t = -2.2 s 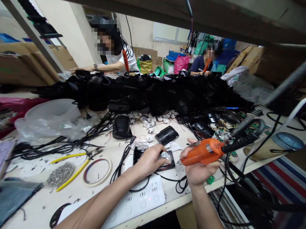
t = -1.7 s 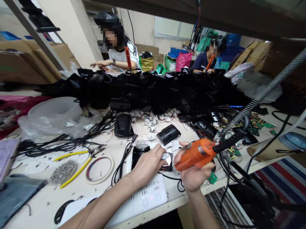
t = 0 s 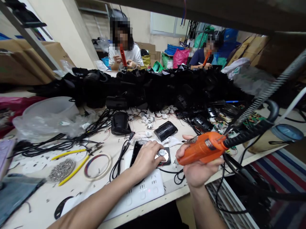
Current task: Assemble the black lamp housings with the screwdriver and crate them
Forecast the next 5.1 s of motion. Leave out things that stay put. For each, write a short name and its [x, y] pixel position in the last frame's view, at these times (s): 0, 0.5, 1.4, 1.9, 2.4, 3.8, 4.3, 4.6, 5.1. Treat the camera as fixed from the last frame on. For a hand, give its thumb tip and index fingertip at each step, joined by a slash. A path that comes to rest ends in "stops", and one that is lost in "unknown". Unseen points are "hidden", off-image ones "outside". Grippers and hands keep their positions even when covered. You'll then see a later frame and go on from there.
orange electric screwdriver: [203, 148] [194, 142] [186, 142] [200, 141] [192, 139] [177, 138] [171, 136] [167, 135] [161, 132]
left hand: [164, 158]/[164, 152] [155, 157]/[163, 150] [157, 166]/[159, 170] [158, 156]/[164, 149] [164, 157]/[167, 150] [160, 158]/[162, 151] [161, 156]/[161, 153] [162, 154]/[163, 149] [161, 156]/[161, 152]
right hand: [225, 156]/[186, 139] [211, 149]/[178, 133] [202, 144]/[172, 136] [225, 151]/[184, 131] [208, 144]/[178, 131] [192, 142]/[162, 131] [186, 142]/[158, 138] unknown

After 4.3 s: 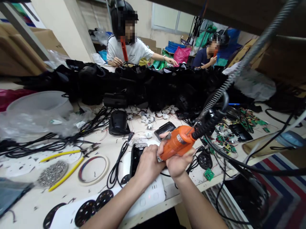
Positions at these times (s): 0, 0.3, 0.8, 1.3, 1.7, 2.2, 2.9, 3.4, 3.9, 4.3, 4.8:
orange electric screwdriver: [177, 142] [173, 140] [166, 136] [165, 134] [165, 135] [192, 141] [185, 139] [198, 150] [195, 147] [194, 150] [193, 151]
white LED module with wired circuit board: hidden hidden hidden hidden hidden [163, 156] [163, 157] [165, 158] [156, 146] [156, 154] [159, 157]
left hand: [161, 158]/[162, 155] [163, 157]/[164, 152] [161, 159]/[162, 155] [162, 159]/[162, 154] [162, 160]/[161, 155] [165, 163]/[163, 151] [166, 163]/[162, 152] [164, 160]/[165, 160] [155, 148]/[157, 139] [155, 154]/[157, 146] [155, 147]/[159, 147]

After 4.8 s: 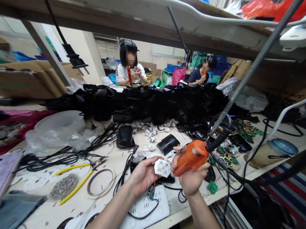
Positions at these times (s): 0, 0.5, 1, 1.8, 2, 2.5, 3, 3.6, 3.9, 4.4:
orange electric screwdriver: [191, 157] [193, 157] [193, 157] [199, 155] [198, 155] [199, 155] [197, 154] [192, 153] [194, 152] [190, 151]
white LED module with wired circuit board: [163, 168] [162, 168] [162, 168] [166, 168] [168, 167] [171, 168] [169, 170] [167, 170] stops
left hand: [158, 158]/[162, 158] [159, 163]/[162, 158] [160, 166]/[162, 159] [169, 164]/[168, 161] [171, 167]/[172, 164] [172, 167]/[173, 169] [171, 170]/[172, 170] [171, 175]/[171, 168] [171, 175]/[171, 166] [171, 175]/[170, 165]
right hand: [210, 163]/[176, 150] [213, 163]/[178, 150] [213, 164]/[180, 150] [218, 163]/[184, 149] [217, 161]/[184, 149] [215, 159]/[184, 149] [215, 159]/[183, 149] [207, 160]/[177, 148] [207, 156]/[179, 146] [204, 156]/[177, 145]

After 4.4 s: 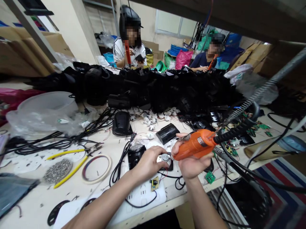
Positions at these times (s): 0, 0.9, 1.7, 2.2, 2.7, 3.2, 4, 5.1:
orange electric screwdriver: [195, 144] [194, 144] [182, 142] [173, 139] [171, 137] [193, 139] [188, 139] [173, 141]
left hand: [169, 165]/[169, 155] [169, 160]/[168, 153] [163, 160]/[162, 156] [163, 159]/[163, 154] [164, 160]/[163, 155] [168, 160]/[163, 152] [169, 161]/[163, 152] [163, 160]/[163, 156]
right hand: [211, 152]/[179, 137] [211, 150]/[179, 136] [198, 144]/[166, 133] [188, 144]/[158, 138] [184, 138]/[157, 136] [217, 145]/[177, 133] [207, 143]/[173, 136] [186, 146]/[160, 149]

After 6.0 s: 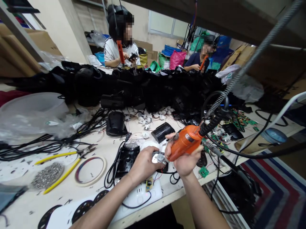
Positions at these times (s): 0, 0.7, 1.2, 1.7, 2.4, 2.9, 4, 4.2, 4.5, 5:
orange electric screwdriver: [185, 142] [182, 141] [179, 141] [173, 142] [165, 140] [162, 135] [184, 140] [183, 139] [181, 138] [194, 144]
left hand: [162, 164]/[161, 152] [162, 165]/[161, 154] [164, 161]/[160, 155] [159, 161]/[159, 156] [159, 161]/[159, 155] [159, 161]/[156, 157] [163, 163]/[158, 151] [163, 163]/[158, 151] [162, 162]/[158, 152] [161, 164]/[160, 149]
right hand: [204, 146]/[168, 138] [197, 143]/[168, 139] [196, 143]/[165, 139] [191, 144]/[157, 138] [179, 142]/[150, 146] [176, 135]/[149, 139] [203, 143]/[168, 137] [202, 143]/[168, 140] [199, 141]/[165, 139] [212, 148]/[171, 140]

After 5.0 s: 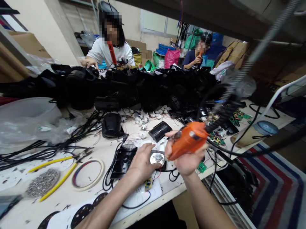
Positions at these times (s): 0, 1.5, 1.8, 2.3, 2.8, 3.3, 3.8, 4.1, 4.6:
orange electric screwdriver: [188, 140] [182, 145] [182, 146] [182, 147] [197, 148] [193, 149] [234, 177] [234, 179] [228, 187]
white LED module with wired circuit board: [157, 158] [145, 158] [147, 157] [149, 158] [161, 160] [161, 161] [158, 161] stops
left hand: [159, 163]/[157, 147] [144, 148]/[150, 147] [146, 149]/[151, 147] [149, 148]/[153, 149] [162, 150]/[163, 155] [160, 153]/[158, 157] [166, 177]/[167, 177] [163, 181]/[162, 184] [161, 179]/[160, 183]
right hand: [206, 143]/[167, 138] [202, 150]/[167, 140] [201, 150]/[167, 141] [202, 152]/[167, 141] [220, 153]/[181, 142] [212, 155]/[182, 143] [267, 196]/[194, 158] [264, 199]/[190, 162] [265, 211]/[183, 164]

